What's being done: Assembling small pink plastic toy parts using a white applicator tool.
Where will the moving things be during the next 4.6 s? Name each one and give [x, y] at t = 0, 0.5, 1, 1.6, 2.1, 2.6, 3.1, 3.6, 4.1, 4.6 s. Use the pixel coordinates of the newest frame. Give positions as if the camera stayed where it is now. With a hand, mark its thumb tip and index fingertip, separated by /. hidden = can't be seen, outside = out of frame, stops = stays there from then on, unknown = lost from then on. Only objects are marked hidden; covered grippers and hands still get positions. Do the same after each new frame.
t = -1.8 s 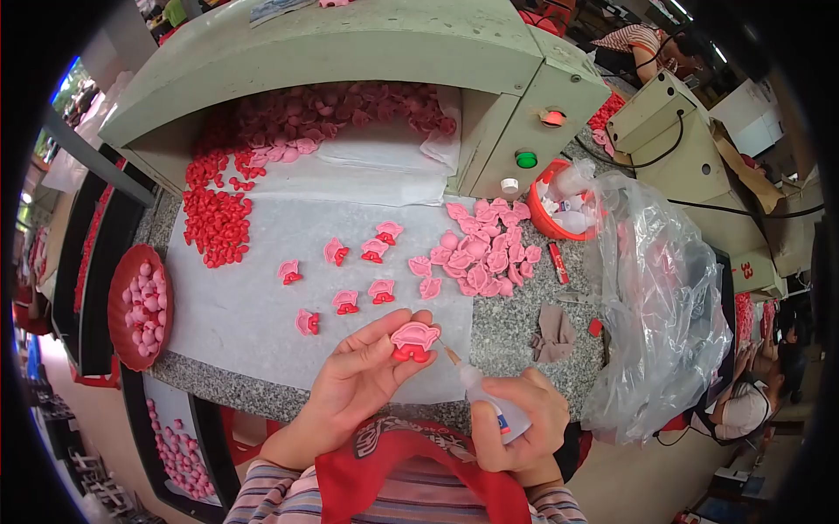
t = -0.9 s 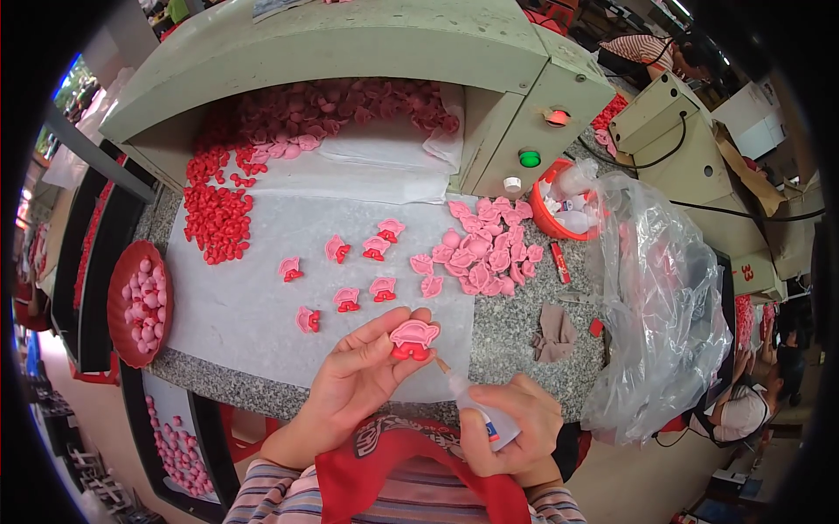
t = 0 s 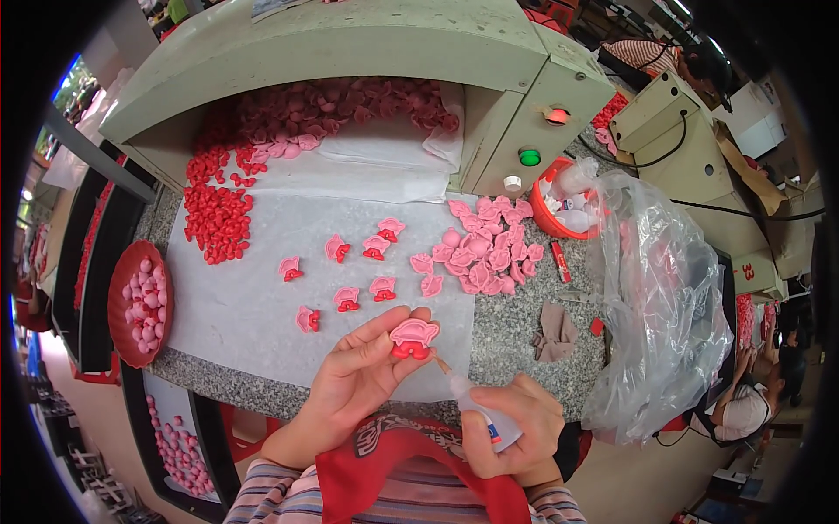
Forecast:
white glue bottle: [485, 418] [484, 418] [478, 425] [480, 426] [468, 422] [517, 361] [545, 320] [559, 279] stops
pink toy half shell: hidden hidden hidden hidden hidden hidden hidden hidden [490, 290] [474, 332]
right hand: [466, 407]/[482, 385] [465, 407]/[481, 386] [458, 415]/[469, 394] [464, 418]/[474, 397] [448, 414]/[461, 390] unknown

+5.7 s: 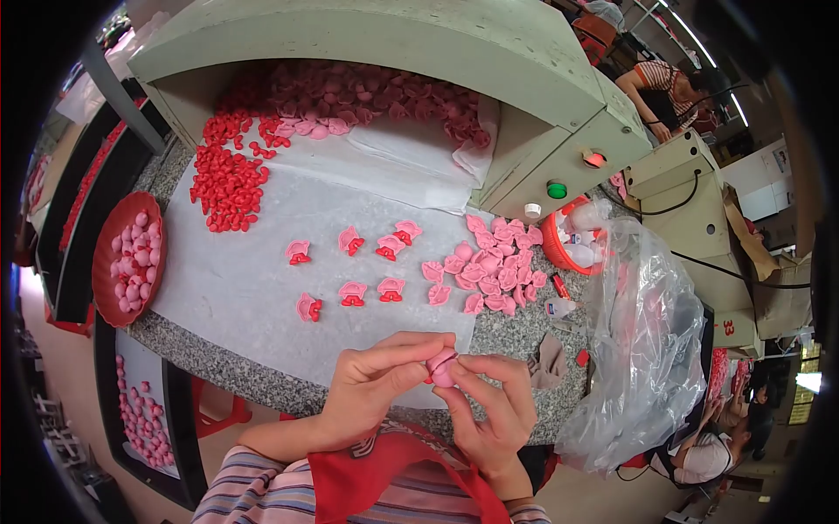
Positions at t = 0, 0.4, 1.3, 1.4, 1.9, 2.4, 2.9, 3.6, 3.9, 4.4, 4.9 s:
left hand: [420, 371]/[440, 345] [430, 384]/[450, 349] [430, 380]/[452, 356] [430, 379]/[453, 357] [432, 377]/[458, 356] [431, 371]/[454, 349] [430, 369]/[449, 346] [429, 375]/[450, 344] [429, 376]/[450, 344] [427, 379]/[450, 347] [428, 379]/[454, 353]

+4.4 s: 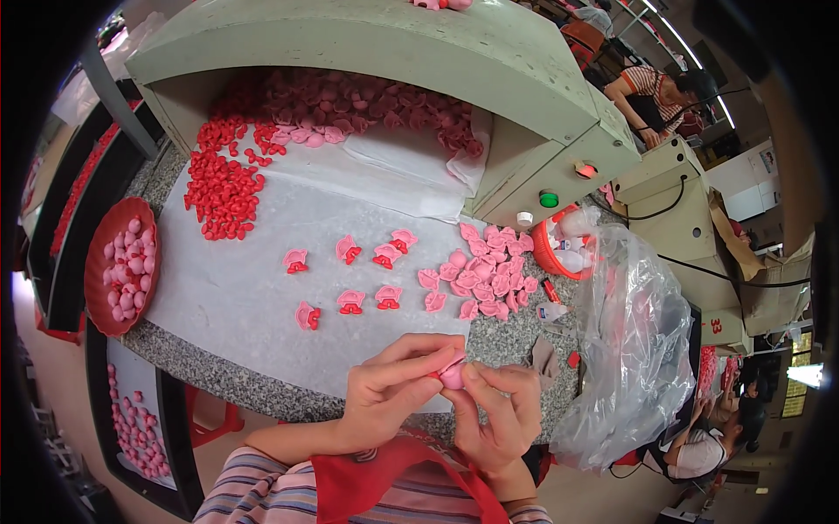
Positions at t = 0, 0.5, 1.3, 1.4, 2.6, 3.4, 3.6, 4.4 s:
pink toy half shell: [454, 376] [454, 378] [448, 380] [448, 380] [437, 383] [433, 382] [433, 380] [435, 375]
left hand: [430, 383]/[452, 352] [431, 384]/[457, 358] [434, 381]/[453, 364] [433, 381]/[452, 364] [422, 384]/[433, 371] [410, 381]/[427, 367] stops
right hand: [449, 386]/[465, 367] [450, 384]/[465, 368] [447, 384]/[458, 373] [447, 384]/[457, 373] [430, 398]/[460, 378] [428, 397]/[451, 378] [429, 395]/[452, 376] [425, 396]/[453, 367]

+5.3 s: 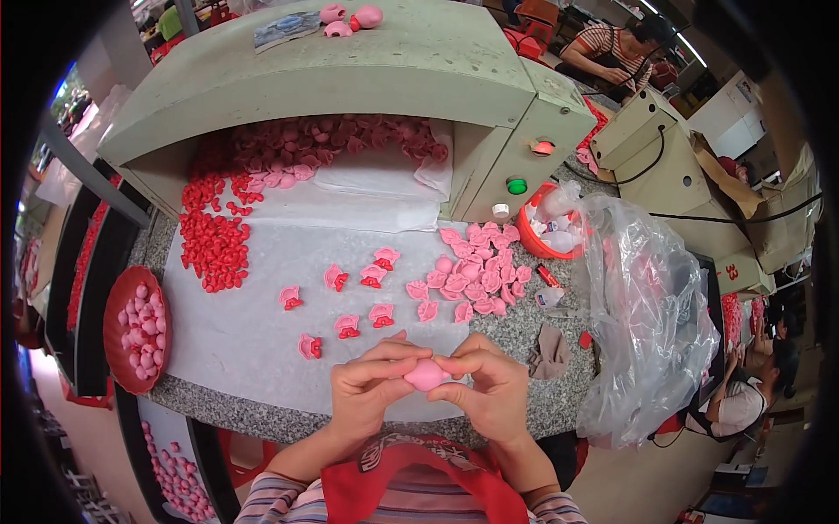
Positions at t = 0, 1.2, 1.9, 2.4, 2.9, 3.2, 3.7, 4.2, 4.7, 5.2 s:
pink toy body with red feet: [426, 373] [414, 360] [427, 377] [438, 406] [437, 381] [446, 392] [431, 380] [416, 387] [374, 351] [373, 366]
pink toy half shell: [426, 377] [414, 364] [433, 373] [437, 400] [430, 382] [438, 393] [423, 377] [418, 379] [376, 357] [381, 369]
left hand: [411, 390]/[416, 368] [395, 368]/[396, 355] [401, 370]/[413, 357] [421, 425]/[452, 388] [441, 400]/[444, 363] [444, 408]/[446, 379] [428, 391]/[430, 356] [414, 407]/[419, 362] [333, 351]/[383, 332] [356, 380]/[376, 344]
right hand: [426, 397]/[436, 364] [410, 392]/[421, 347] [432, 389]/[424, 354] [460, 390]/[421, 380] [456, 411]/[454, 316] [417, 446]/[418, 329] [390, 409]/[415, 331] [385, 416]/[411, 332] [390, 400]/[421, 335] [386, 382]/[397, 369]

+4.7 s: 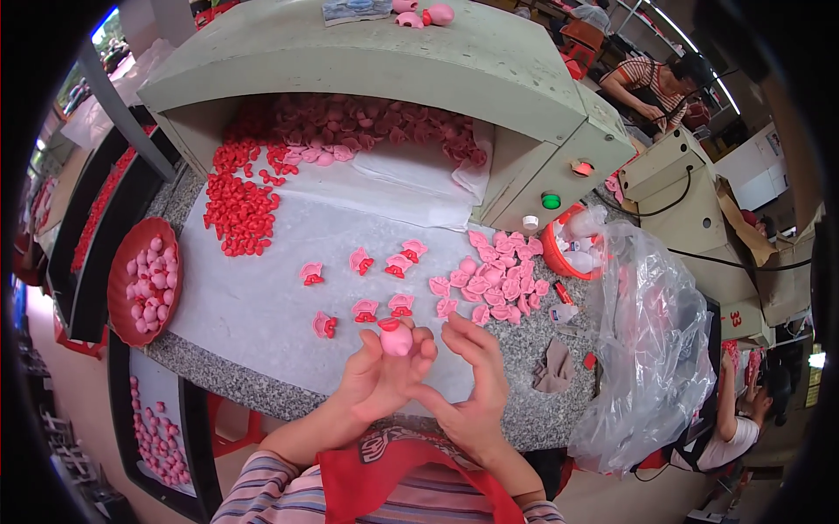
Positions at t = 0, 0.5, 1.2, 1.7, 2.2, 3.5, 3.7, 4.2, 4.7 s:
pink toy body with red feet: [395, 337] [393, 351] [171, 268] hidden hidden hidden hidden hidden hidden
white glue bottle: [562, 313] [562, 313] [562, 313] [562, 313] [568, 313] [514, 412] stops
pink toy half shell: [396, 343] [401, 355] [170, 271] hidden hidden hidden hidden hidden hidden
pink toy body with red feet: [361, 261] [361, 261] [361, 261] [361, 261] [413, 297] [451, 348] [451, 352] stops
left hand: [354, 331]/[406, 320] [376, 362]/[400, 330] [186, 261]/[171, 247] [328, 245]/[324, 238] [396, 280]/[408, 275] [419, 335]/[448, 320] [422, 338]/[451, 326] [423, 340]/[451, 330] [423, 344]/[452, 334]
right hand: [404, 388]/[446, 327] [402, 369]/[418, 357] [477, 346]/[482, 345] [574, 343]/[567, 336] [564, 323]/[579, 318] [478, 417]/[498, 398] stops

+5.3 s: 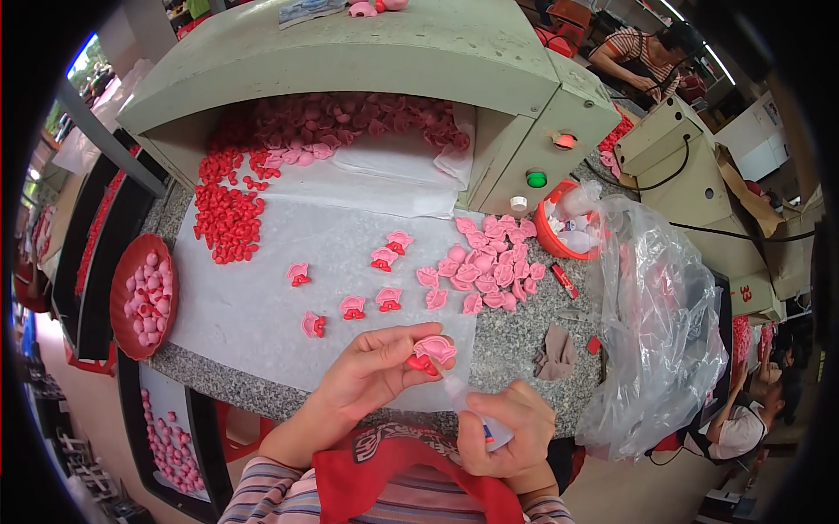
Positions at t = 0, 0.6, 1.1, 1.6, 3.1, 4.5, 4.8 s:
white glue bottle: [480, 417] [493, 407] [494, 405] [491, 410] [488, 406] [473, 412] [470, 415]
pink toy body with red feet: [431, 355] [421, 348] [414, 344] [415, 346] [410, 337] stops
left hand: [403, 341]/[435, 326] [392, 335]/[425, 318] [382, 331]/[415, 313] [384, 334]/[416, 315] [380, 327]/[407, 306] stops
right hand: [462, 405]/[478, 392] [478, 397]/[492, 385] [480, 397]/[494, 385] [475, 400]/[490, 387] [476, 396]/[489, 382] [460, 405]/[473, 388] [458, 406]/[470, 389]

